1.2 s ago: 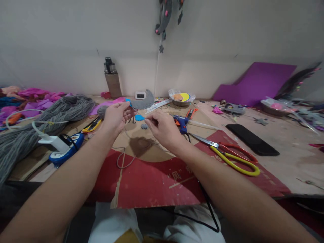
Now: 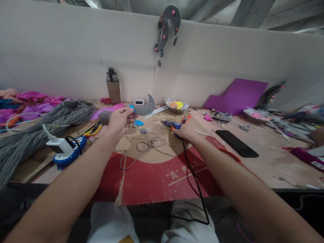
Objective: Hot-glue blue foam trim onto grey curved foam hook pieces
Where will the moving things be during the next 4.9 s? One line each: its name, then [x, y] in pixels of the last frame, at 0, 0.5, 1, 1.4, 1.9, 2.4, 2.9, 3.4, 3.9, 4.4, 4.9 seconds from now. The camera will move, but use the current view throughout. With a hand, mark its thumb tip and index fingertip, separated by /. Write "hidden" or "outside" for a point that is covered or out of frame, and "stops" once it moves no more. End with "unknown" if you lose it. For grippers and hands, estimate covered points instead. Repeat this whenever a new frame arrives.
grey crescent foam piece with blue tip: [146, 109] [145, 110] [144, 116] [144, 114] [145, 114] [146, 114] [149, 119] [150, 119] [153, 120] [151, 117] [146, 114]
blue hot glue gun: [179, 121] [189, 109] [175, 114] [163, 119] [162, 119] [163, 118] [164, 118] [165, 116] [168, 115] [181, 121] [182, 128]
left hand: [134, 109]/[133, 110] [133, 111]/[133, 111] [137, 113]/[136, 115] [140, 114]/[137, 115] [141, 114]/[139, 115] [142, 114]/[140, 115] [143, 115]/[140, 115] [145, 116]/[141, 117] [147, 117]/[142, 118] [141, 115]/[139, 116] [139, 114]/[137, 116]

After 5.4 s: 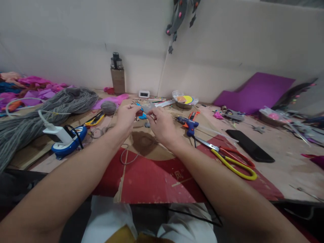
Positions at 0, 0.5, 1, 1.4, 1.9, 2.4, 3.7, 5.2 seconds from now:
grey crescent foam piece with blue tip: [147, 109] [147, 109] [148, 110] [151, 112] [155, 116] [159, 115] [158, 116] [153, 121]
left hand: [142, 107]/[140, 109] [143, 107]/[142, 109] [144, 107]/[143, 110] [147, 109]/[145, 110] [152, 108]/[150, 110] [154, 109]/[154, 108] [154, 107]/[153, 109] [152, 106]/[152, 107]
right hand: [149, 116]/[147, 117] [150, 114]/[148, 114] [151, 114]/[148, 114] [154, 112]/[152, 112] [156, 112]/[156, 113] [158, 107]/[160, 110] [162, 103]/[162, 108] [159, 104]/[161, 110]

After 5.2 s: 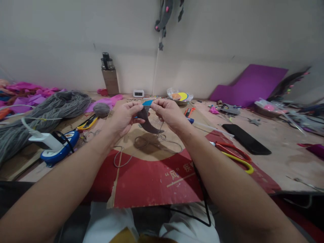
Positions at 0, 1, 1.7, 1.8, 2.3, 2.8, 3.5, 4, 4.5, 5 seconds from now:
grey crescent foam piece with blue tip: [145, 122] [124, 113] [140, 124] [142, 124] [150, 118] [152, 128] [142, 115] [144, 114] [148, 112] [150, 114]
blue hot glue gun: [189, 120] [189, 120] [189, 120] [189, 120] [189, 120] [189, 120] [189, 120] [189, 120] [181, 119] [192, 110]
left hand: [143, 106]/[143, 107] [120, 97]/[121, 97] [141, 106]/[141, 107] [142, 106]/[143, 107] [144, 108]/[141, 109] [145, 108]/[145, 111] [139, 112]/[137, 111] [138, 116]/[137, 114] [136, 112]/[134, 113] [140, 113]/[136, 115]
right hand: [149, 104]/[153, 110] [157, 107]/[158, 110] [147, 107]/[148, 108] [147, 106]/[148, 108] [147, 107]/[149, 110] [146, 110]/[148, 113] [142, 122]/[140, 122] [142, 123]/[142, 125] [177, 118]/[182, 119] [185, 117]/[185, 116]

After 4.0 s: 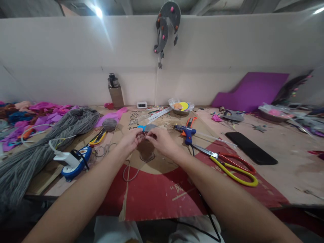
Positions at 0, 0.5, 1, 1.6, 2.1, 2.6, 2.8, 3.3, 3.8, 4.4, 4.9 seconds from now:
grey crescent foam piece with blue tip: [149, 128] [153, 126] [154, 128] [156, 130] [156, 134] stops
blue hot glue gun: [187, 132] [184, 131] [194, 122] [171, 125] [169, 128] [168, 129] [169, 128] [170, 127] stops
left hand: [144, 130]/[142, 129] [142, 127]/[140, 128] [145, 127]/[142, 129] [148, 128]/[145, 130] stops
right hand: [147, 137]/[147, 139] [181, 129]/[185, 130] [187, 129]/[188, 127] [168, 133]/[170, 134] [167, 138]/[169, 140] [166, 138]/[169, 140] [166, 137]/[169, 141] [168, 135]/[170, 139] [168, 135]/[170, 136] stops

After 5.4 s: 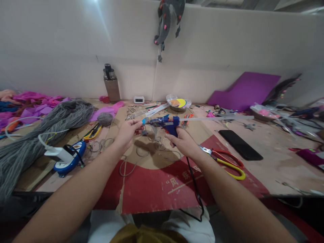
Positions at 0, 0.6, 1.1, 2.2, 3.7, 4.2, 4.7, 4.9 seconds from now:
blue hot glue gun: [169, 124] [183, 123] [186, 131] stops
right hand: [165, 134]/[169, 134] [178, 129]/[183, 129] [147, 132]/[153, 127] [148, 122]/[147, 125] [154, 118]/[155, 120] [153, 119]/[154, 122] stops

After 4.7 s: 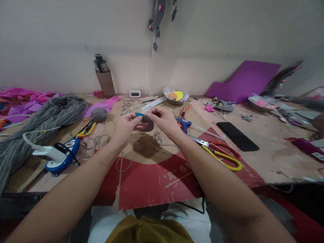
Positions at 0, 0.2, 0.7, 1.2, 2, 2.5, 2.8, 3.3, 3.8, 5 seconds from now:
grey crescent foam piece with blue tip: [148, 124] [147, 123] [147, 125] [144, 126] [144, 125] [143, 128] [144, 127] [144, 126] [142, 116] [138, 115]
left hand: [144, 117]/[140, 119] [144, 117]/[140, 119] [146, 120]/[144, 119] [143, 116]/[141, 122] [140, 115]/[141, 117] [138, 115]/[138, 116] [137, 115]/[137, 115] [137, 113]/[138, 114] [142, 112]/[138, 112] [138, 111]/[137, 114]
right hand: [148, 115]/[150, 117] [147, 115]/[148, 117] [148, 117]/[149, 119] [146, 117]/[148, 120] [146, 117]/[148, 120] [148, 114]/[146, 117] [150, 111]/[146, 117] [147, 115]/[144, 115] [144, 120]/[141, 116] [144, 122]/[139, 118]

